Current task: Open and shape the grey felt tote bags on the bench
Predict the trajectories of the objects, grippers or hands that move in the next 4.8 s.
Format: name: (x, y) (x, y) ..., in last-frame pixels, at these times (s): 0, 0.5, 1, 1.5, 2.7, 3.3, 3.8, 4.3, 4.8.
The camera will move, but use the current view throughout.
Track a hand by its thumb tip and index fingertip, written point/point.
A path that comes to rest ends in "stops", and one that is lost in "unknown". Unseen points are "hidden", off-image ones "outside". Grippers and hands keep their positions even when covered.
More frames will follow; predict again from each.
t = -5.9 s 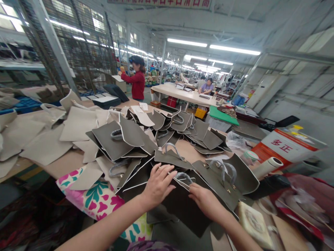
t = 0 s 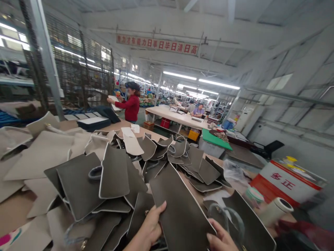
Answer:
grey tote bag with white edging: (180, 209) outside outside outside outside outside outside outside outside
left hand: (168, 200)/(170, 200) outside outside outside outside outside outside outside outside
right hand: (209, 231)/(203, 222) outside outside outside outside outside outside outside outside

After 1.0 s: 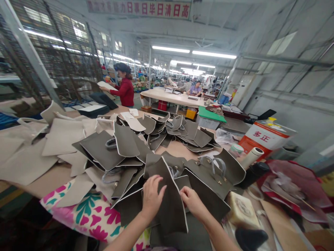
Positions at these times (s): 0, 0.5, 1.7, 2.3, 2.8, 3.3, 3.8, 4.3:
grey tote bag with white edging: (168, 199) (164, 202) (169, 207) (172, 205) (181, 201) (191, 204) (185, 208) (181, 202)
left hand: (165, 185)/(163, 181) (170, 202)/(169, 205) (171, 205)/(172, 206) (172, 205)/(171, 205) (176, 180)/(176, 184) (166, 187)/(169, 190) (186, 182)/(187, 188) (184, 178)/(183, 182)
right hand: (180, 192)/(181, 197) (175, 200)/(175, 205) (175, 188)/(173, 191) (185, 181)/(182, 182) (196, 191)/(195, 194) (208, 172)/(209, 174) (201, 180)/(196, 168) (197, 177)/(198, 181)

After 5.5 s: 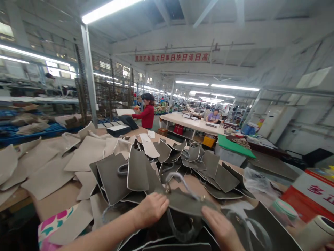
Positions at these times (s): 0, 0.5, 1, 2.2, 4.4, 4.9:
grey tote bag with white edging: (185, 215) (178, 210) (173, 207) hidden hidden hidden
grey tote bag with white edging: (170, 169) (170, 169) (171, 169) outside (173, 200) hidden
grey tote bag with white edging: (163, 151) (163, 151) (163, 151) (163, 151) (179, 164) (186, 207)
left hand: (164, 212)/(166, 210) (170, 169)/(169, 166) (170, 168)/(168, 168) (181, 238)/(181, 228) (174, 204)/(171, 197) (177, 195)/(180, 195)

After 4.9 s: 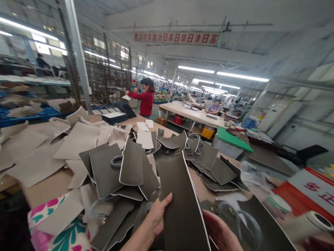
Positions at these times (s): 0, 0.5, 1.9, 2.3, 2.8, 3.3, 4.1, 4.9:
grey tote bag with white edging: (180, 204) (177, 244) (147, 189) (147, 194) (137, 202) stops
grey tote bag with white edging: hidden hidden hidden (165, 159) (164, 160) (186, 172) outside outside
left hand: (172, 195)/(175, 193) (163, 242)/(165, 225) (142, 188)/(140, 185) (139, 193)/(144, 180) unknown
right hand: (216, 225)/(203, 215) outside/(202, 245) (167, 208)/(170, 216) (177, 185)/(175, 188) (169, 160)/(168, 162) (195, 169)/(194, 170) outside/(198, 247) outside

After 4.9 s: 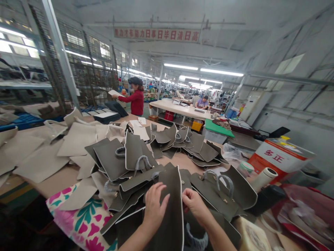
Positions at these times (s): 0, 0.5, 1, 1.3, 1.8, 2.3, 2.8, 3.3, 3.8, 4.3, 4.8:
grey tote bag with white edging: (170, 208) (166, 211) (163, 216) (162, 212) (169, 206) (164, 207) (166, 198) (175, 196) (176, 199) (177, 214) (178, 215)
left hand: (169, 195)/(166, 190) (174, 203)/(173, 205) (172, 207)/(173, 209) (172, 208)/(173, 211) (163, 201)/(164, 203) (167, 192)/(166, 194) (171, 184)/(169, 188) (159, 179)/(161, 167) (160, 189)/(164, 190) (176, 188)/(175, 191) (175, 187)/(175, 192)
right hand: (180, 195)/(183, 200) (176, 204)/(178, 207) (175, 205)/(177, 209) (173, 204)/(177, 209) (190, 195)/(192, 200) (175, 206)/(171, 201) (182, 196)/(179, 184) (193, 184)/(191, 187) (190, 180)/(193, 182) (188, 184)/(192, 186) (189, 184)/(188, 183)

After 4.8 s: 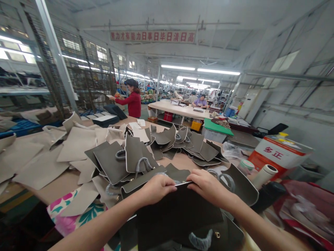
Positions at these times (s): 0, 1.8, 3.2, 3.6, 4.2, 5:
grey tote bag with white edging: (180, 216) (206, 199) hidden hidden hidden hidden
grey tote bag with white edging: hidden hidden hidden (161, 149) (164, 168) (158, 190)
left hand: (176, 189)/(176, 193) (190, 190)/(186, 197) (133, 165)/(137, 158) (133, 163)/(136, 156) (153, 159)/(156, 160) (163, 177)/(160, 182)
right hand: (190, 185)/(188, 184) (226, 199)/(228, 204) unknown

